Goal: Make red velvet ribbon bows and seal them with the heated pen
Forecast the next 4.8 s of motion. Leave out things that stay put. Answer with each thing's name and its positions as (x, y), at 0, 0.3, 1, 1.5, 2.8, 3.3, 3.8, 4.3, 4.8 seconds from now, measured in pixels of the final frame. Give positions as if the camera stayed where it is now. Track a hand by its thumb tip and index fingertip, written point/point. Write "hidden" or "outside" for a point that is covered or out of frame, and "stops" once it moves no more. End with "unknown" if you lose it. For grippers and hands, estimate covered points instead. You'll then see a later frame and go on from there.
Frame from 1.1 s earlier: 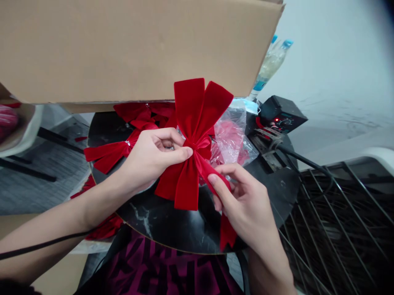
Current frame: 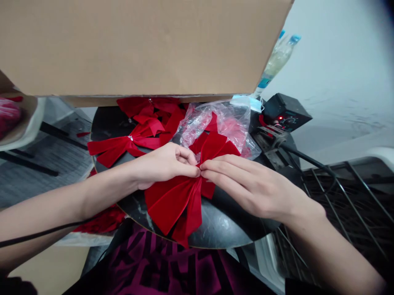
red velvet ribbon bow: (198, 170) (197, 173) (196, 170) (199, 155) (195, 157) (195, 142) (201, 142) (205, 148) (199, 145)
left hand: (203, 177)/(194, 173) (199, 179)/(195, 179) (199, 175)/(196, 178) (195, 163)/(197, 153) (195, 163)/(192, 158) (198, 144)/(192, 136) (202, 143)/(199, 135) (209, 153)/(205, 144) (202, 146)/(195, 141)
right hand: (219, 182)/(204, 173) (209, 178)/(202, 176) (205, 171)/(197, 167) (219, 180)/(220, 167) (216, 169)/(205, 161) (198, 177)/(197, 180) (242, 194)/(242, 175) (209, 169)/(204, 168) (242, 186)/(245, 182)

